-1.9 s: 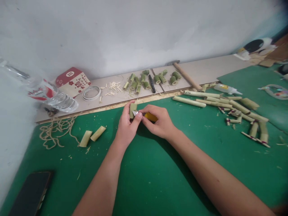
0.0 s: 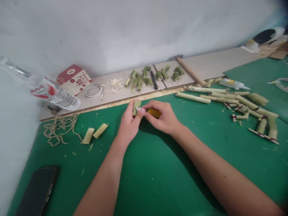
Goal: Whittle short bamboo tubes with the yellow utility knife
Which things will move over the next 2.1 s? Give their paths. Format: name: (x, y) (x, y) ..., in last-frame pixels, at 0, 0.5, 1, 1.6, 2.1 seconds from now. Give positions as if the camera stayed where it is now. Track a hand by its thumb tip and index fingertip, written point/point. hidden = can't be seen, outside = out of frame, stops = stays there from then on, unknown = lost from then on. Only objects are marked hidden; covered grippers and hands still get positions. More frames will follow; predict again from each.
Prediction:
left hand: (144, 107)/(141, 103) (144, 109)/(137, 98) (144, 108)/(141, 102) (144, 109)/(139, 99) (144, 108)/(140, 100)

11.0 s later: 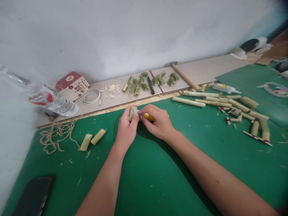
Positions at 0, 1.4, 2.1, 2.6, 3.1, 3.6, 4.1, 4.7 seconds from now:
right hand: (142, 116)/(137, 116) (142, 117)/(138, 102) (141, 117)/(133, 106) (141, 117)/(133, 108) (141, 117)/(133, 108) (139, 116)/(135, 109) stops

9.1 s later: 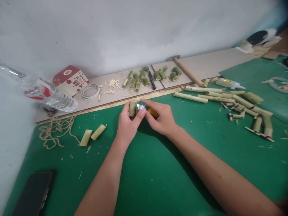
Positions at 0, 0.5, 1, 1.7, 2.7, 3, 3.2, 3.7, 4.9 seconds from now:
right hand: (143, 111)/(137, 101) (141, 115)/(135, 102) (142, 114)/(137, 105) (141, 115)/(136, 103) (140, 114)/(136, 103) (141, 114)/(137, 104) (141, 115)/(136, 103) (141, 115)/(136, 102) (148, 105)/(147, 97)

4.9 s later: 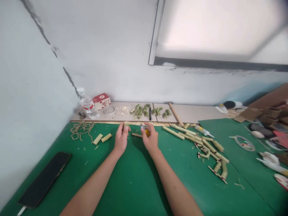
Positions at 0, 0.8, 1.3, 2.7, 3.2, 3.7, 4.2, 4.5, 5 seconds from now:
short green bamboo tube: hidden (104, 154) (114, 137) (128, 133) stops
yellow utility knife: (146, 131) (144, 133) (147, 127) (142, 134) (141, 132) (140, 132) (136, 135) stops
right hand: (142, 128)/(144, 124) (140, 130)/(142, 131) (142, 124)/(144, 127) (137, 133)/(136, 128) (137, 133)/(136, 127) (135, 133)/(135, 128) (134, 135)/(131, 132) (133, 136)/(130, 134) (133, 137)/(130, 133)

